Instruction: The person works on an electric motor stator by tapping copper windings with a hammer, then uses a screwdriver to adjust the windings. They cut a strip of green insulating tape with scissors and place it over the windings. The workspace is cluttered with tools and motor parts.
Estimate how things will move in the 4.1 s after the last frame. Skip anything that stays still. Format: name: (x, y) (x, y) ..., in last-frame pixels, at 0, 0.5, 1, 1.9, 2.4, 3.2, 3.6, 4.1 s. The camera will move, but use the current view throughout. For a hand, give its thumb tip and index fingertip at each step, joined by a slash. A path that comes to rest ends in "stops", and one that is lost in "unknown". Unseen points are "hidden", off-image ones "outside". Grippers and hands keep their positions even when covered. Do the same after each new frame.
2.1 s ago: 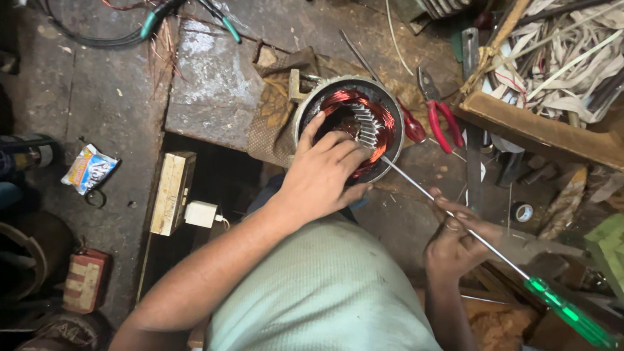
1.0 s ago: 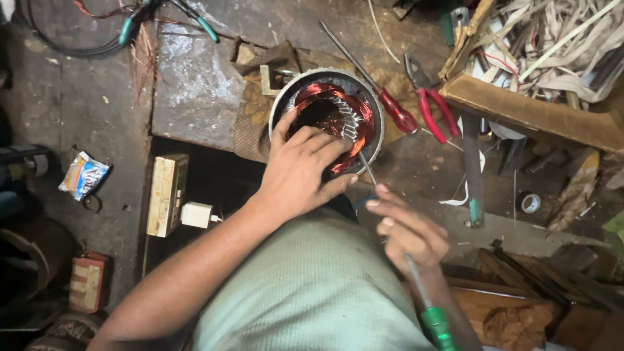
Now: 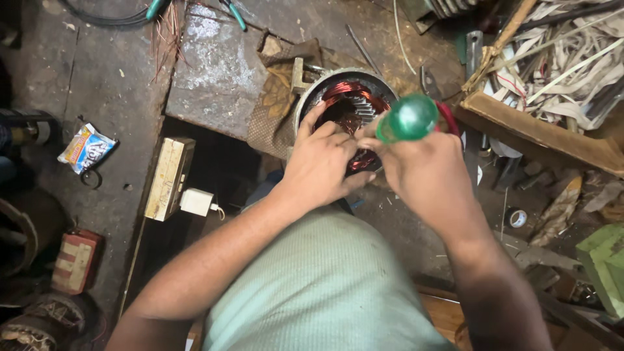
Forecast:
long green-handled screwdriver: (398, 125) (539, 101) (529, 46) (546, 22) (567, 67) (584, 119) (560, 97) (530, 28)
left hand: (368, 180)/(355, 148) (355, 118)/(357, 85) (359, 102)/(368, 54) (361, 88)/(376, 62) (375, 104)/(382, 88) (381, 97)/(381, 84) (372, 98)/(375, 85) (361, 78)/(381, 40)
right hand: (374, 147)/(370, 138) (518, 90)/(530, 90) (485, 51)/(496, 50) (494, 34)/(502, 30) (534, 57)/(541, 59) (541, 105)/(545, 104) (521, 86)/(528, 85) (482, 32)/(486, 25)

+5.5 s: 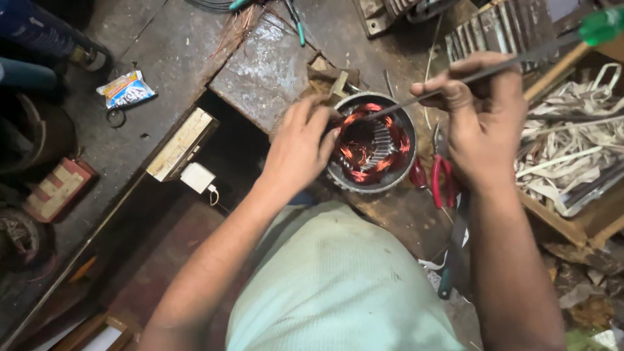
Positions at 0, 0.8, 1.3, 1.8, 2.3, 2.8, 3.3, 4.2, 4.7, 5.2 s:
long green-handled screwdriver: (507, 64) (352, 43) (344, 46) (341, 71) (350, 69) (376, 77) (438, 193) (381, 75) stops
cardboard box of white strips: (575, 151) (575, 151) (575, 151) (575, 151) (575, 151) (575, 151) (575, 151) (575, 151) outside outside
left hand: (338, 133)/(333, 111) (337, 120)/(343, 95) (337, 121)/(341, 103) (347, 139)/(330, 94) (345, 137)/(334, 89) (349, 135)/(336, 92) (333, 145)/(340, 122) (239, 146)/(242, 129) (219, 130)/(223, 118) (228, 159)/(230, 144)
right hand: (450, 80)/(461, 67) (354, 24)/(359, 15) (351, 36)/(347, 29) (352, 90)/(353, 80) (362, 91)/(363, 80) (375, 97)/(376, 91) (436, 222)/(440, 210) (464, 239)/(489, 244) outside outside

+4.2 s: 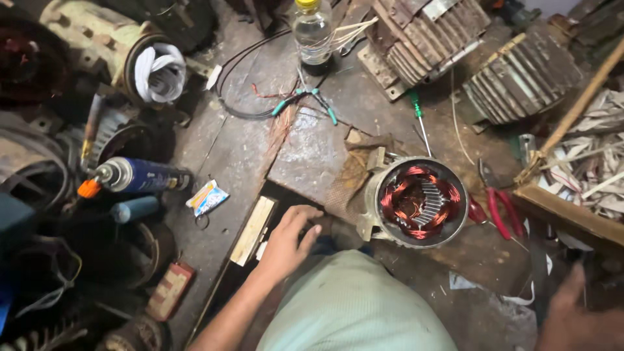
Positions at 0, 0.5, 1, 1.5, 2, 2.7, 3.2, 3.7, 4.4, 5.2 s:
cardboard box of white strips: (585, 161) outside outside outside stops
roll of green insulating paper: hidden hidden outside outside outside (409, 238) (423, 250) (446, 271) (521, 47) (468, 130)
brass-handled scissors: hidden hidden hidden hidden hidden hidden hidden hidden (576, 238) (417, 221)
left hand: (318, 229)/(317, 214) (297, 218)/(298, 206) (309, 240)/(307, 226) (400, 276)/(402, 263) (445, 267)/(424, 223) (329, 213)/(296, 192) (355, 262)/(332, 252) (356, 286)/(348, 281) (514, 110)/(481, 118) (417, 132)/(411, 81)
right hand: (562, 272)/(595, 274) outside outside outside outside (508, 275)/(510, 257) unknown

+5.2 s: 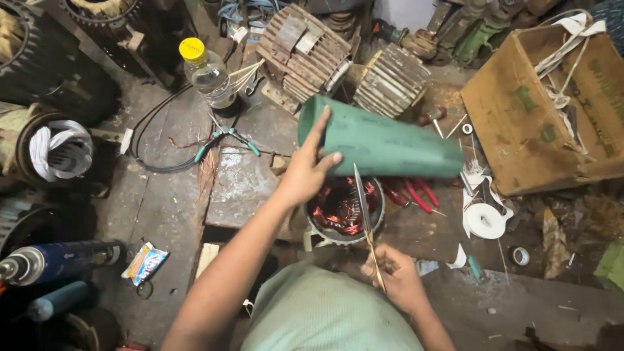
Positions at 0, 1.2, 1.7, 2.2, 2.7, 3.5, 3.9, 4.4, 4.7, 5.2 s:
roll of green insulating paper: (380, 141) (359, 142) (372, 148) (395, 146) (417, 149) (438, 155) (444, 157) (445, 145) (442, 156) (429, 156)
brass-handled scissors: (369, 232) (333, 243) (345, 225) (366, 231) (382, 222) (395, 229) (406, 220) (399, 233) (390, 231) (391, 237)
green insulating strip: hidden hidden hidden (351, 188) (368, 203) (387, 228) (395, 220) (389, 240) (384, 236) (386, 231)
left hand: (340, 154)/(320, 112) (306, 160)/(301, 134) (330, 182)/(321, 151) (338, 155)/(325, 122) (359, 177)/(340, 135) (372, 164)/(358, 140) (398, 191)/(371, 135) (385, 182)/(365, 140) (385, 199)/(354, 144) (382, 182)/(371, 160)
right hand: (365, 269)/(372, 269) (333, 273)/(331, 279) (340, 250)/(338, 258) (362, 258)/(363, 267) (380, 253)/(381, 258) (398, 262)/(391, 262) (414, 250)/(401, 255) (410, 263)/(402, 269) (397, 264)/(393, 269) (396, 273)/(396, 275)

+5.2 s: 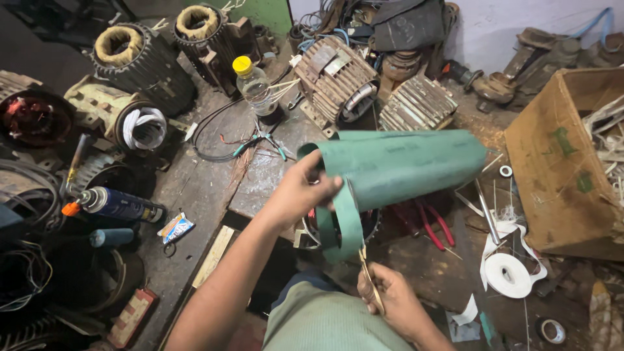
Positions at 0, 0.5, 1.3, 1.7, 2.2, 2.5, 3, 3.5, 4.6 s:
roll of green insulating paper: (395, 168) (410, 171) (406, 171) (412, 172) (416, 158) (413, 165) (421, 165) (426, 164) (422, 174)
brass-handled scissors: (362, 249) (361, 248) (361, 249) (370, 235) (362, 245) (366, 232) (364, 232) (362, 228) (363, 222)
green insulating strip: (346, 234) (350, 247) (341, 247) (361, 245) (351, 254) (360, 246) (352, 246) stops
left hand: (342, 182)/(342, 164) (344, 201)/(339, 165) (331, 166)/(330, 165) (351, 202)/(346, 163) (335, 171)/(328, 150) (347, 194)/(335, 152) (336, 183)/(326, 151) (343, 192)/(340, 168) (337, 181)/(340, 184)
right hand: (357, 284)/(359, 288) (350, 282)/(352, 288) (356, 280)/(363, 290) (372, 264)/(363, 275) (359, 278)/(358, 283) (363, 265)/(357, 269) (361, 262)/(355, 267) (357, 254)/(358, 262) (362, 255)/(368, 263)

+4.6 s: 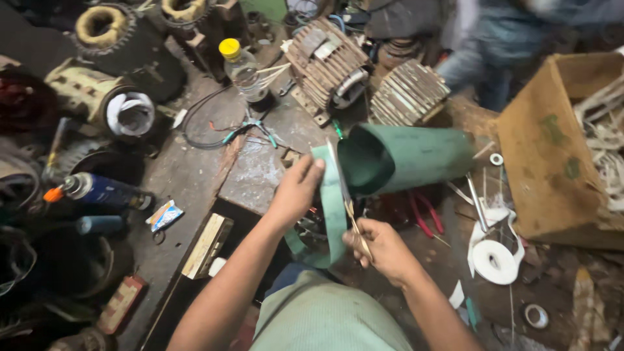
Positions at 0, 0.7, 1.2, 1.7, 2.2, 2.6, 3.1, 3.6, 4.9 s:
roll of green insulating paper: (408, 158) (397, 154) (132, 122) (185, 124) stops
brass-handled scissors: (349, 207) (438, 244) (444, 230) (431, 225) stops
green insulating strip: (333, 229) (356, 219) (120, 182) (233, 170) (295, 158) (336, 151) (348, 147) (340, 134) (346, 144)
left hand: (322, 164)/(326, 168) (357, 159)/(348, 157) (100, 173)/(104, 179) (241, 229)/(240, 211) (230, 194)/(230, 186) (274, 201)/(277, 187) (282, 207)/(296, 200) (285, 222)/(296, 212) (286, 218)/(285, 195)
right hand: (348, 239)/(354, 247) (423, 253)/(445, 253) (427, 244)/(443, 249) (324, 243)/(326, 214) unknown

